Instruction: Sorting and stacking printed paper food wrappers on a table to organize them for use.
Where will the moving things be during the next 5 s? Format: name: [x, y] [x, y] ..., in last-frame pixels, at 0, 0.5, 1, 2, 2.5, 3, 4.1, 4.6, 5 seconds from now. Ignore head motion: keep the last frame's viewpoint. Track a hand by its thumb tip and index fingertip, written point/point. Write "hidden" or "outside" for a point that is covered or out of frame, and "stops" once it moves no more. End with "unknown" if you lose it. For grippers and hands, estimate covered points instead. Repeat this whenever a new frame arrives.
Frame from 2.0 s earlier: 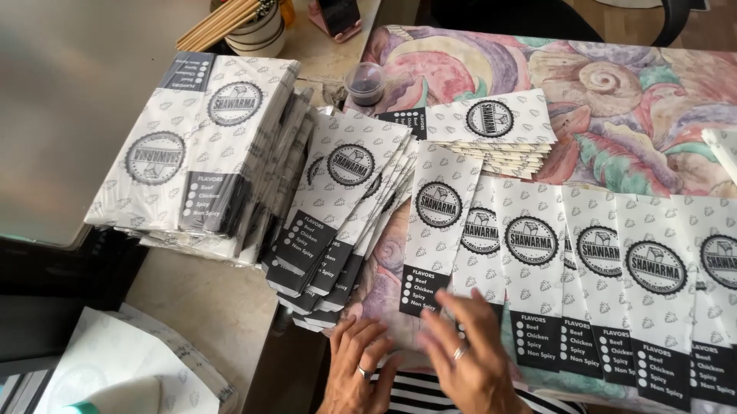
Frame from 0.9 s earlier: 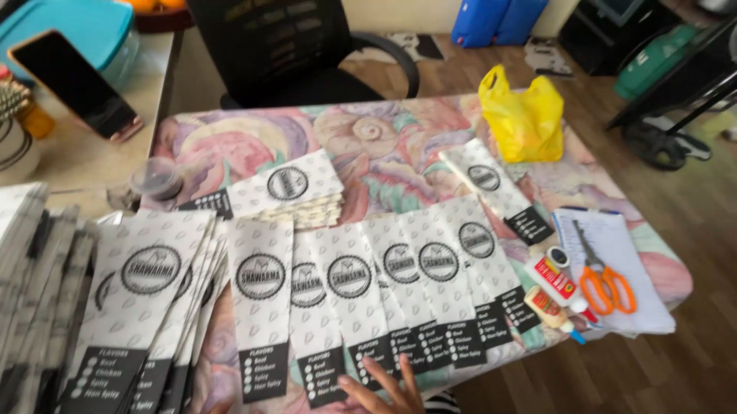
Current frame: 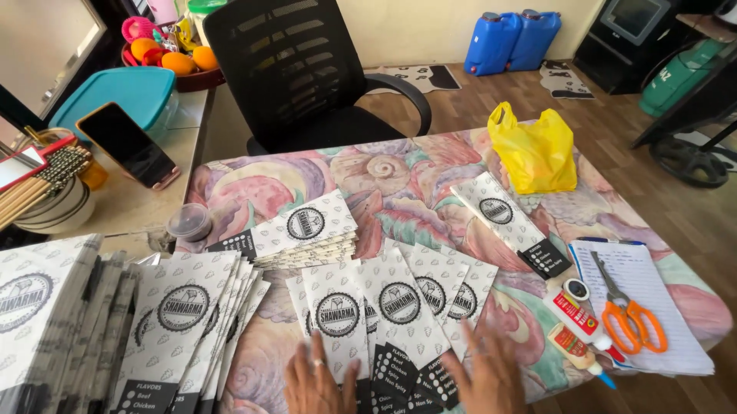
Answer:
bunch of printed shawarma wrappers: [391, 328] [379, 335] [394, 345] [351, 328] [380, 332] [384, 333] [385, 358] [389, 364] [404, 358]
left hand: [359, 362]/[315, 332] [376, 341]/[339, 314] [385, 368]/[372, 317] [337, 334]/[371, 312] [363, 337]/[375, 329] [390, 339]/[379, 307] [321, 392]/[306, 348] [340, 374]/[331, 327] [358, 381]/[338, 327]
right hand: [443, 355]/[464, 315] [416, 341]/[440, 309] [412, 350]/[434, 320] [419, 356]/[394, 327] [445, 357]/[446, 368] [437, 408]/[481, 339] [445, 377]/[452, 330] [465, 370]/[465, 350] [507, 359]/[505, 348]

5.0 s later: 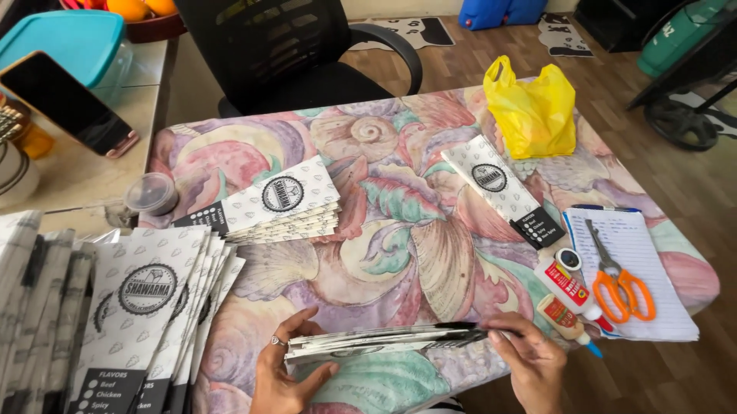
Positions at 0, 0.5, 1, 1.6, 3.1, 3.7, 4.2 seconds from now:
bunch of printed shawarma wrappers: [386, 340] [401, 339] [394, 345] [393, 352] [387, 347] [385, 352] [382, 352]
left hand: [337, 363]/[315, 308] [351, 368]/[329, 311] [344, 363]/[320, 303] [352, 367]/[325, 308] [333, 343]/[318, 310] [337, 348]/[322, 312] [328, 347]/[307, 344]
right hand: [494, 335]/[492, 325] [494, 338]/[495, 319] [496, 342]/[501, 329] [511, 361]/[513, 306] [485, 337]/[492, 315] [490, 337]/[490, 323] [466, 344]/[462, 324]

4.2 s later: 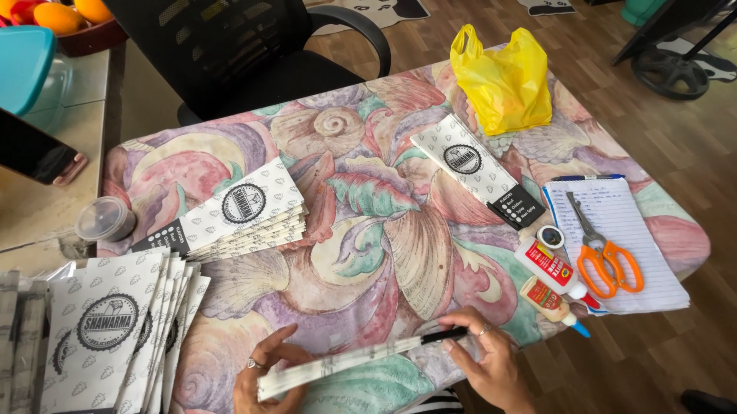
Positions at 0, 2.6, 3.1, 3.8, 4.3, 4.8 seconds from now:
bunch of printed shawarma wrappers: [359, 360] [348, 362] [360, 413] [364, 354] [451, 179] [471, 170]
left hand: [303, 362]/[280, 362] [409, 370]/[383, 351] unknown

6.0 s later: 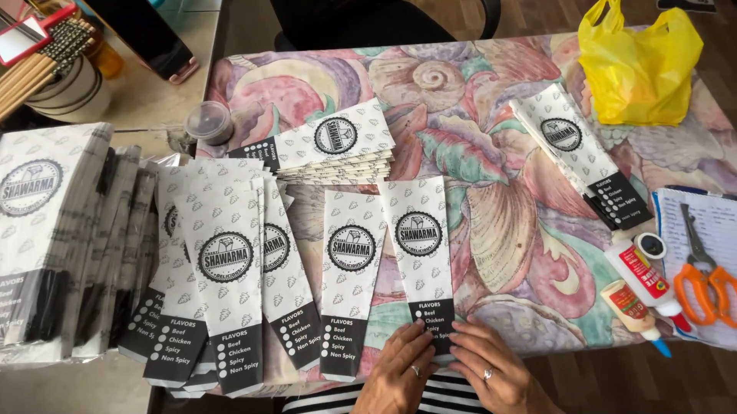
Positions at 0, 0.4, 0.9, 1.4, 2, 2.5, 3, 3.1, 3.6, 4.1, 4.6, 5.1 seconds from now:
printed shawarma wrapper: [423, 265] [419, 264] [431, 268] [528, 247] [527, 250] [527, 250] [543, 246] [545, 245] [545, 258] stops
printed shawarma wrapper: [349, 279] [349, 279] [349, 279] [417, 267] [414, 271] [411, 268] [489, 249] [494, 248] [496, 260] stops
printed shawarma wrapper: [282, 276] [282, 276] [282, 276] [282, 276] [282, 276] [282, 276] [282, 276] [282, 276] [282, 276] [388, 272] [409, 279] [405, 280]
left hand: [441, 363]/[435, 350] [432, 354]/[432, 348] [406, 359]/[405, 340] [433, 331]/[437, 308] [430, 368]/[427, 362] [420, 356]/[427, 341] [499, 337]/[511, 308] [508, 337]/[520, 307] [411, 332]/[423, 303] [404, 340]/[409, 310] [424, 380]/[414, 369] [419, 376]/[418, 367]
right hand: [446, 365]/[452, 348] [448, 354]/[451, 350] [462, 347]/[452, 335] [528, 336]/[523, 319] [442, 368]/[445, 360] [479, 347]/[470, 343] [556, 328]/[557, 306] [557, 330]/[558, 307] [573, 335]/[577, 318] [430, 381]/[429, 362] [428, 381]/[427, 367] [429, 375]/[427, 371]

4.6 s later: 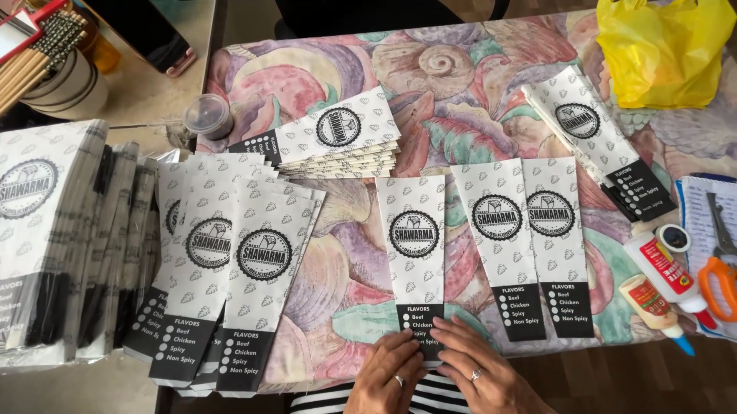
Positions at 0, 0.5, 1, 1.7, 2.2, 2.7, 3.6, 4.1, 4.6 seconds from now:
printed shawarma wrapper: [417, 267] [412, 268] [414, 266] [464, 252] stops
printed shawarma wrapper: hidden hidden hidden [369, 274] [397, 285] [579, 276] [599, 138] stops
printed shawarma wrapper: hidden hidden hidden [315, 265] [342, 250] [322, 261] [408, 266] [411, 266] [418, 262]
left hand: [432, 369]/[423, 359] [428, 365]/[426, 357] [406, 357]/[413, 344] [366, 310]/[390, 281] [348, 278]/[350, 253] [332, 274]/[335, 235] [434, 364]/[426, 362] [423, 352]/[422, 350] [419, 346]/[432, 332]
right hand: [437, 371]/[435, 357] [438, 365]/[436, 361] [440, 355]/[434, 347] [499, 336]/[483, 325] [426, 369]/[417, 353] [671, 359]/[645, 306] [434, 373]/[442, 360] [439, 355]/[442, 354] [479, 341]/[476, 320]

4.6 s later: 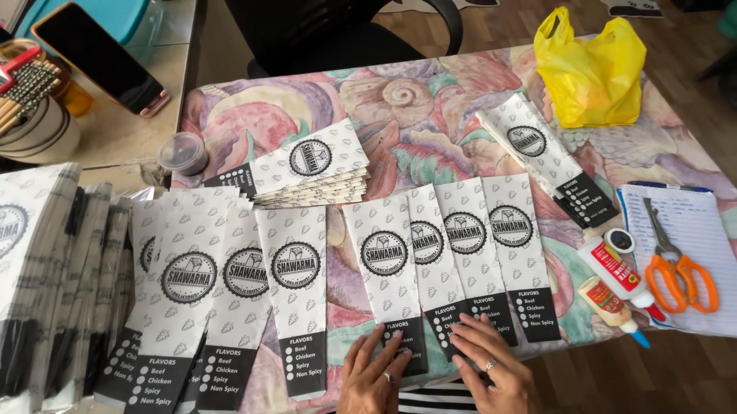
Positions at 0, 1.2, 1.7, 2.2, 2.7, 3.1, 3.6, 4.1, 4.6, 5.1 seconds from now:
printed shawarma wrapper: [299, 299] [346, 293] [356, 293] stops
printed shawarma wrapper: [240, 306] [240, 306] [240, 306] [240, 306] [240, 306] [265, 305] [312, 299] [313, 304] [312, 304] [320, 298]
left hand: [398, 367]/[410, 353] [380, 366]/[382, 343] [381, 381]/[379, 360] [378, 395]/[372, 388] [356, 383]/[366, 375] [291, 363]/[287, 335] [330, 355]/[343, 327] [339, 399]/[329, 386] [327, 389]/[325, 390] [335, 386]/[329, 378]
right hand: [454, 357]/[449, 337] [426, 371]/[425, 353] [426, 372]/[423, 351] [386, 392]/[389, 385] [387, 378]/[390, 380] [388, 372]/[383, 366] [391, 375]/[381, 367] [353, 405]/[355, 388] [343, 391]/[345, 393] [347, 377]/[346, 385]

